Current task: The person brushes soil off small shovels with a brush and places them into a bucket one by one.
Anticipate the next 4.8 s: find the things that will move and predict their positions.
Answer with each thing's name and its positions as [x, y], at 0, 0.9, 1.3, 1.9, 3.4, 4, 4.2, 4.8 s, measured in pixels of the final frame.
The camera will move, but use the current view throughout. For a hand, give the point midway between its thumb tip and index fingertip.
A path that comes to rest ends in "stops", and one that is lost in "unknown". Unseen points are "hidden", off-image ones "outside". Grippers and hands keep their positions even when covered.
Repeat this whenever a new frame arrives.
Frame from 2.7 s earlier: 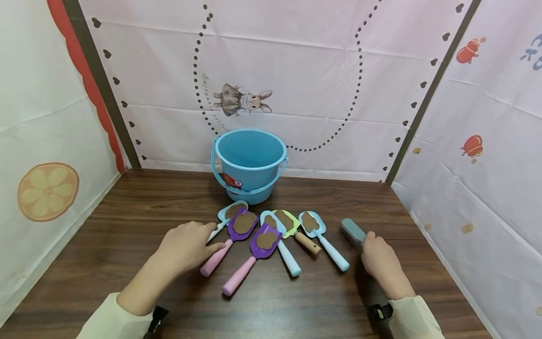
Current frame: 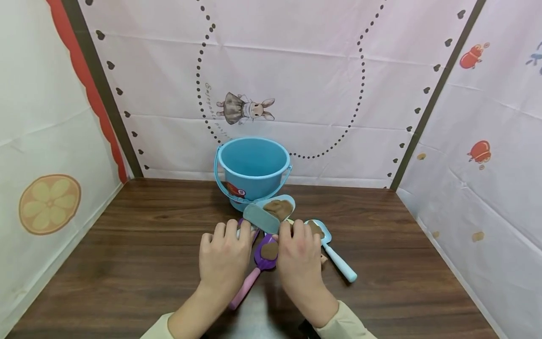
grey-green scrub brush: [269, 223] [273, 220] [273, 223] [278, 215] [268, 223] [276, 220] [270, 223] [286, 211]
right hand: [268, 233] [271, 230] [270, 231] [275, 227] [266, 237] [277, 232] [272, 232] [284, 223]

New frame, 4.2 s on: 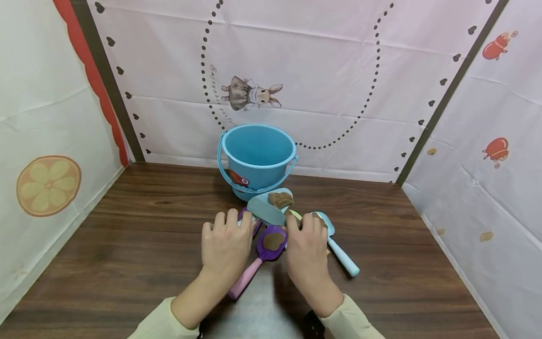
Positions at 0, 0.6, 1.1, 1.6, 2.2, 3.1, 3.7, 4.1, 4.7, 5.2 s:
grey-green scrub brush: [274, 216] [292, 205] [287, 209] [276, 217] [279, 212] [288, 210] [299, 203] [292, 207] [266, 225] [294, 204]
light blue shovel: [260, 211] [259, 213] [257, 214] [257, 215] [256, 215] [258, 216] [257, 216] [246, 208] [251, 229] [260, 229]
brown clump of soil: [281, 199] [283, 195] [284, 192] [298, 186] [314, 178] stops
left hand: [238, 218] [238, 223] [236, 222] [240, 223] [238, 223] [240, 222] [238, 223] [229, 221] [240, 234] [245, 237]
right hand: [276, 225] [289, 216] [286, 222] [276, 226] [279, 226] [288, 223] [299, 216] [290, 220] [266, 236] [290, 219]

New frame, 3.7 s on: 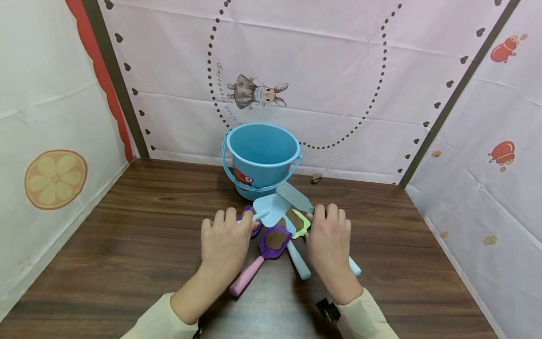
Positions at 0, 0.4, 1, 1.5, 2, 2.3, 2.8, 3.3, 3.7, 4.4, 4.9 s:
grey-green scrub brush: [302, 202] [295, 206] [270, 223] [297, 203] [283, 214] [301, 204] [303, 204] [284, 216] [287, 213] [274, 221] [310, 199]
light blue shovel: [261, 214] [250, 206] [255, 227] [264, 227] stops
left hand: [242, 221] [233, 219] [243, 232] [249, 235] stops
right hand: [302, 215] [293, 219] [269, 234] [293, 218] [284, 227] [296, 219] [298, 219] [283, 229] [286, 227] [278, 232] [306, 215]

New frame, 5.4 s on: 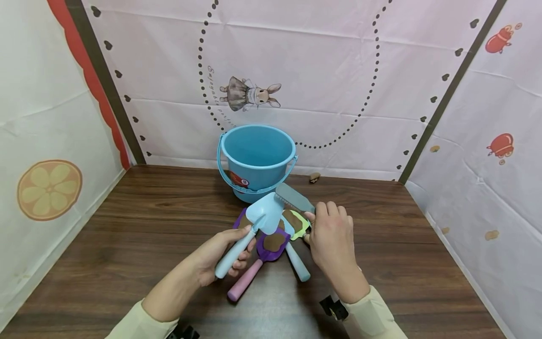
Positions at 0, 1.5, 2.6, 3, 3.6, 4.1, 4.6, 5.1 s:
grey-green scrub brush: [302, 203] [301, 203] [299, 205] [298, 207] [293, 210] [288, 213] stops
light blue shovel: [256, 228] [251, 155] [258, 156] stops
purple shovel with pink handle: [240, 223] [240, 223] [240, 223] [240, 223] [240, 223] [240, 223] [239, 243] [238, 244]
left hand: [240, 236] [231, 151] [247, 151] [239, 167] [226, 218] [226, 223] [221, 240] [220, 249]
right hand: [302, 217] [298, 218] [296, 220] [295, 222] [292, 221] [288, 220] [286, 223] [285, 223]

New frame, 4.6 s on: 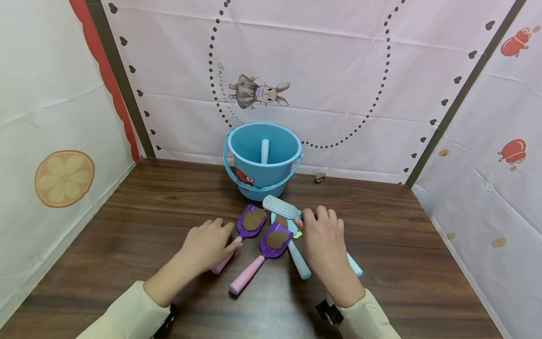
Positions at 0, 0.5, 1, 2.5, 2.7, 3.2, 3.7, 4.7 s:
grey-green scrub brush: [290, 212] [289, 213] [287, 213] [282, 211] [296, 203] [278, 215] [291, 206] [302, 201]
purple shovel with pink handle: [241, 236] [240, 237] [238, 232] [265, 213] [266, 214] [265, 208] [262, 210] [263, 214]
left hand: [226, 235] [224, 244] [221, 235] [247, 216] [245, 217] stops
right hand: [289, 220] [288, 221] [287, 223] [283, 223] [294, 217] [277, 229] [290, 220] [299, 217]

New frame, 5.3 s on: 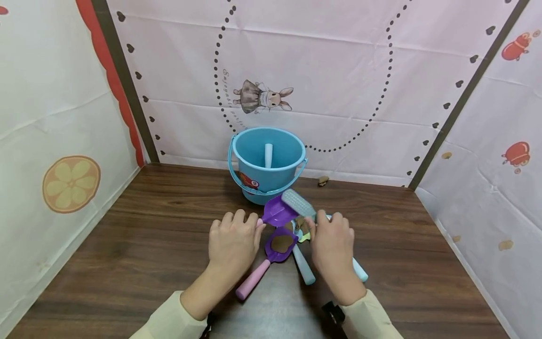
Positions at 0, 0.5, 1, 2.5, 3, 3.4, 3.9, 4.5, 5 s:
grey-green scrub brush: [305, 208] [289, 216] [287, 215] [312, 203] [297, 211] [320, 200] [305, 206] [282, 221] [306, 205]
purple shovel with pink handle: [268, 218] [273, 218] [273, 217] [272, 218] [272, 219] [272, 219] [261, 214] [266, 223] [272, 231]
left hand: [248, 221] [252, 222] [253, 222] [252, 224] [252, 225] [253, 225] [245, 225] [254, 228] [258, 236]
right hand: [301, 220] [289, 230] [290, 229] [308, 218] [298, 226] [318, 215] [305, 216] [280, 229] [301, 216]

